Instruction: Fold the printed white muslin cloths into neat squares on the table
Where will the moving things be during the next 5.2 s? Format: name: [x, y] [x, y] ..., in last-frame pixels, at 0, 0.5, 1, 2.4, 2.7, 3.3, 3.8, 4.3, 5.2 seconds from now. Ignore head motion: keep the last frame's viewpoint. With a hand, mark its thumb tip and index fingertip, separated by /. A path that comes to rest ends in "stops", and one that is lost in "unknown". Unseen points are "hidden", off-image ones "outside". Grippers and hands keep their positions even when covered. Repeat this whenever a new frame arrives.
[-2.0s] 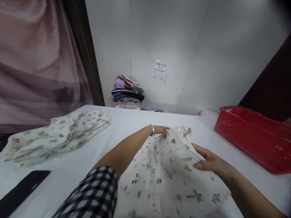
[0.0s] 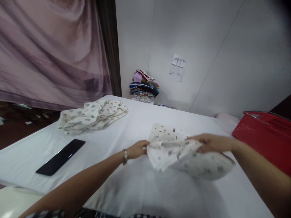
white printed muslin cloth: [182, 153] [173, 142] [174, 142] [171, 144] [171, 144] [172, 143] [173, 145] [172, 125] [141, 150]
left hand: [152, 152]/[155, 149] [155, 136]/[154, 136] [154, 135]/[154, 134] unknown
right hand: [199, 150]/[185, 141] [192, 132]/[195, 131] [192, 143]/[197, 140] [177, 147]/[181, 141] [178, 140]/[182, 135] [193, 141]/[195, 140] [192, 134]/[187, 134] [162, 121]/[160, 113] [169, 146]/[168, 142]

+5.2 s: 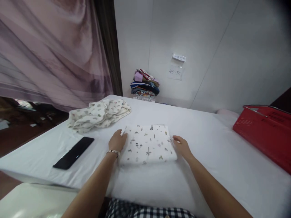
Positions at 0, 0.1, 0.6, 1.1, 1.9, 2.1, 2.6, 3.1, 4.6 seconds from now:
left hand: [127, 133]/[123, 130] [129, 131]/[126, 127] [134, 128]/[136, 127] [132, 126]/[132, 128] [131, 127]/[131, 126] [130, 126]/[129, 127] [129, 127]/[128, 124] [130, 128]/[127, 126] [131, 127]/[130, 126]
right hand: [173, 140]/[172, 137] [174, 138]/[172, 135] [165, 130]/[166, 126] [162, 127]/[163, 123] [165, 132]/[163, 127] [163, 127]/[164, 123] [162, 127]/[162, 123] [162, 128]/[162, 124] [160, 126]/[160, 125]

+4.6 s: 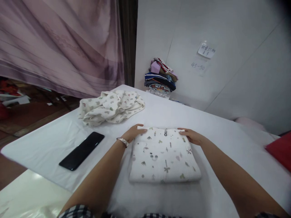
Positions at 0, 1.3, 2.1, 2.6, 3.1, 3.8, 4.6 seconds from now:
white printed muslin cloth: [164, 154] [179, 156] [177, 156] [175, 155] [173, 156] [176, 154] [181, 155]
left hand: [147, 130]/[144, 126] [163, 133]/[160, 126] [173, 132]/[172, 133] [170, 131]/[169, 131] [173, 132]/[174, 129] [177, 144]/[172, 132] unknown
right hand: [180, 133]/[177, 129] [205, 140]/[201, 133] [188, 134]/[186, 134] [186, 134]/[183, 132] [177, 143]/[176, 133] [187, 142]/[189, 134] [216, 187]/[211, 178]

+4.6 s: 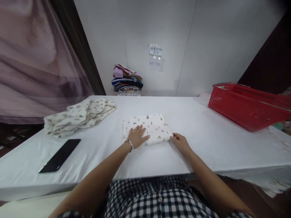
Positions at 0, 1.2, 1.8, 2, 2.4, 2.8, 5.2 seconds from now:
white printed muslin cloth: [148, 130] [147, 132] [148, 131] [146, 131] [146, 131] [146, 131] [147, 139]
right hand: [172, 137]/[171, 135] [152, 138]/[154, 130] [152, 139]/[154, 130] [152, 138]/[154, 130] [157, 131]/[160, 125] [164, 126]/[164, 123] [160, 134]/[161, 127]

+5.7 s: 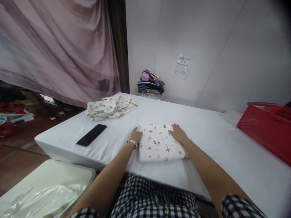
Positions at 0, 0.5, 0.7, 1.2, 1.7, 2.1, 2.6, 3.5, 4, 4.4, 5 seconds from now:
white printed muslin cloth: [161, 142] [162, 143] [162, 143] [158, 138] [153, 133] [153, 130] stops
left hand: [143, 133]/[138, 128] [143, 133]/[139, 128] [142, 132]/[137, 128] [142, 122]/[139, 117] [156, 124]/[155, 120] [165, 148]/[165, 138] [166, 143]/[165, 137] [167, 146]/[167, 135] [164, 141]/[166, 133] [164, 141]/[166, 133] [165, 142]/[167, 135]
right hand: [169, 130]/[171, 125] [182, 133]/[184, 131] [182, 135]/[182, 137] [181, 136]/[178, 137] [169, 142]/[167, 140] [173, 144]/[171, 137] [174, 144]/[172, 136] [174, 142]/[172, 137] [173, 138]/[172, 135] [169, 138]/[170, 135] [172, 139]/[171, 136]

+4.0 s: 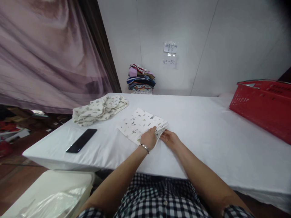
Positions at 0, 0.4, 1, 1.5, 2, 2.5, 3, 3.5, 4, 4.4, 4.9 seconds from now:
left hand: [154, 135]/[156, 128] [154, 136]/[156, 127] [155, 137]/[158, 129] [161, 132]/[164, 124] [157, 130]/[159, 122] [161, 133]/[163, 124] [164, 129]/[163, 125] [162, 121]/[161, 122] [163, 119]/[162, 122] [167, 126]/[166, 125] [132, 132]/[127, 128]
right hand: [163, 131]/[162, 128] [160, 131]/[161, 128] [162, 132]/[162, 129] [164, 130]/[166, 124] [164, 129]/[166, 123] [165, 128]/[167, 122] [166, 125]/[169, 121] [166, 125]/[165, 122] [166, 125]/[168, 121] [167, 125]/[170, 120] [166, 121]/[168, 120]

